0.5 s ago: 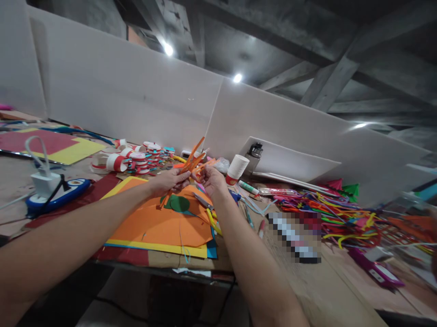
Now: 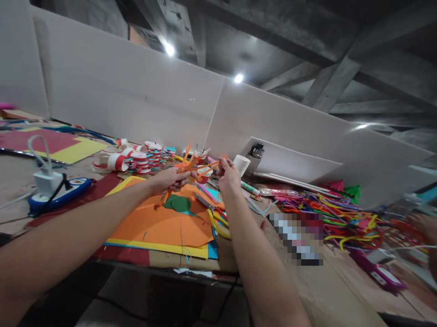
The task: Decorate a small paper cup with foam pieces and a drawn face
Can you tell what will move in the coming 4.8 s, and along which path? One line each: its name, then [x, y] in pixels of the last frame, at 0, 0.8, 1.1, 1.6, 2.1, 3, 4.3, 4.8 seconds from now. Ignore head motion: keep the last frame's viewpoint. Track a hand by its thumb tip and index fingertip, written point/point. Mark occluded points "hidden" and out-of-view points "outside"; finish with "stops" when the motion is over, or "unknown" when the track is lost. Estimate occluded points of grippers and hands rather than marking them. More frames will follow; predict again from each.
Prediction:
bunch of orange foam strips: [182, 173] [183, 175] [184, 174] [187, 178] [186, 174] [192, 179] [180, 187] [187, 184]
left hand: [192, 173]/[194, 177] [194, 167]/[194, 176] [195, 171]/[194, 182] [198, 178]/[199, 189] [194, 176]/[193, 186] [196, 180]/[197, 184] [189, 174]/[196, 172] [189, 177]/[193, 177]
right hand: [221, 158]/[226, 159] [193, 165]/[196, 165] [192, 165]/[197, 174] [198, 163]/[203, 170] [194, 171]/[194, 177] [193, 166]/[198, 170] [185, 188]/[170, 184] [185, 182]/[178, 182]

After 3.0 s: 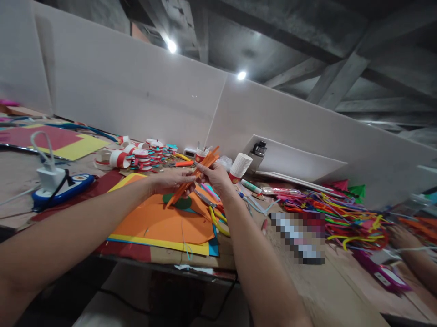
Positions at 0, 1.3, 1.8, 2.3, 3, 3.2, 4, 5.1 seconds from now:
bunch of orange foam strips: [194, 176] [182, 184] [189, 182] [205, 163] [218, 139] [214, 141] hidden hidden
left hand: [198, 178]/[199, 181] [191, 172]/[197, 170] [191, 174]/[195, 174] [189, 164]/[195, 171] [187, 164]/[185, 167] [187, 164]/[186, 167] [190, 166]/[187, 171] [190, 168]/[188, 173]
right hand: [195, 163]/[199, 167] [186, 185]/[171, 181] [187, 180]/[180, 179] [200, 155]/[198, 158] [215, 136]/[214, 137] [210, 137]/[212, 138] unknown

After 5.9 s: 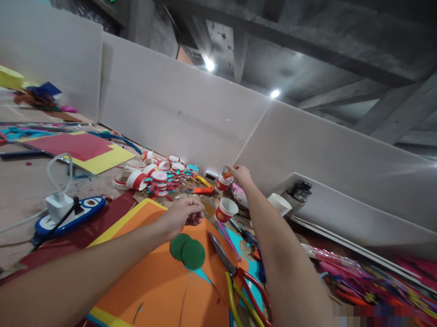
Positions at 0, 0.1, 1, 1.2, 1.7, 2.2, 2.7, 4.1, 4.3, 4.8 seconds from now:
green foam circle: [193, 254] [193, 254] [193, 253] [208, 246] [209, 234] [193, 204] [192, 201] [208, 215] [205, 217] [194, 211]
red foam circle: hidden hidden hidden hidden hidden hidden hidden [207, 231] [207, 232] [187, 260]
left hand: [204, 208]/[201, 211] [202, 206]/[200, 209] [177, 252]/[183, 241] [184, 249]/[182, 241] [211, 242]/[214, 230] [196, 210]/[197, 203] [196, 208]/[195, 202] [212, 231]/[213, 220] [212, 224]/[211, 223] [197, 207]/[200, 207]
right hand: [227, 166]/[233, 171] [230, 167]/[239, 171] [187, 264]/[193, 243] [209, 238]/[208, 239] [219, 230]/[223, 222] outside outside [219, 235]/[220, 217] [214, 232]/[213, 230] [222, 234]/[218, 231]

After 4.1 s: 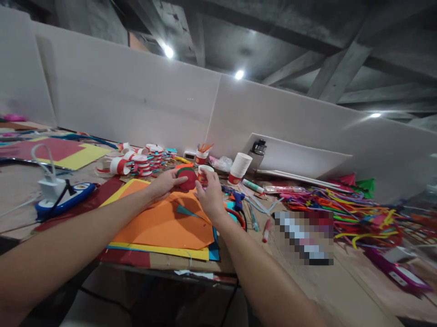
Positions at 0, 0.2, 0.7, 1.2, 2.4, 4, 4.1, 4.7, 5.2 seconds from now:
green foam circle: [187, 172] [185, 174] [177, 176] [175, 171] [196, 164] [175, 157] [181, 165] [182, 170] [191, 168]
red foam circle: [188, 180] [189, 182] [179, 207] stops
scissors with yellow and red handles: [231, 210] [231, 210] [231, 210] [213, 210] [219, 180] [215, 185] [206, 189] [179, 207] [215, 187]
left hand: [191, 179]/[192, 174] [190, 175]/[191, 177] [178, 171]/[181, 171] [182, 171]/[181, 167] [201, 162]/[201, 159] [181, 156]/[176, 153] [187, 164]/[184, 160] [188, 169]/[185, 164] [195, 166]/[193, 162]
right hand: [198, 182]/[197, 171] [194, 182]/[194, 183] [200, 181]/[197, 181] [222, 220]/[221, 213] [210, 179]/[213, 172] [206, 182]/[208, 181] [198, 189]/[201, 183] [171, 221]/[173, 200] [205, 182]/[207, 177]

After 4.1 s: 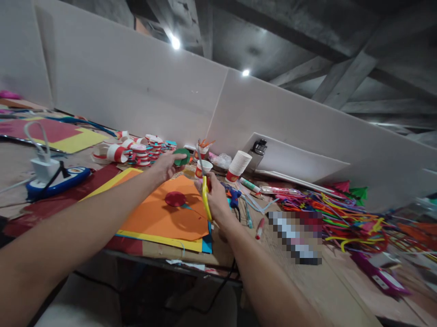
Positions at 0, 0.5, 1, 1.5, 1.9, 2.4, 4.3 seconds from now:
green foam circle: [181, 157] [181, 162] [191, 161] [192, 162] [193, 163] [187, 170] [176, 182]
scissors with yellow and red handles: [204, 183] [176, 197] [213, 181] [207, 182] [207, 182] [210, 181] [204, 184]
left hand: [187, 156]/[184, 152] [187, 161]/[184, 157] [195, 158]/[193, 155] [197, 160]/[195, 156] [198, 161]/[195, 157] [193, 172]/[191, 169] [159, 124]/[167, 132]
right hand: [196, 182]/[200, 176] [167, 211]/[171, 190] [204, 175]/[206, 171] [197, 181]/[197, 176] [198, 179]/[197, 174] [201, 179]/[202, 177] [197, 186]/[200, 181]

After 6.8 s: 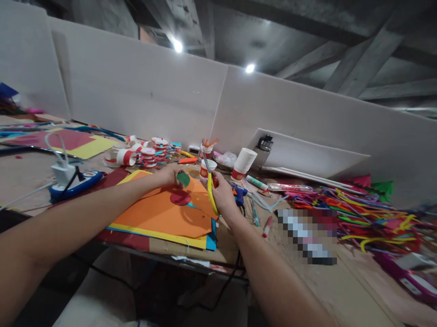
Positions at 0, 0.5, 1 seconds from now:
green foam circle: [182, 178] [196, 154] [187, 158]
left hand: [183, 186]/[184, 179] [203, 151]/[199, 148] [192, 155]/[191, 153]

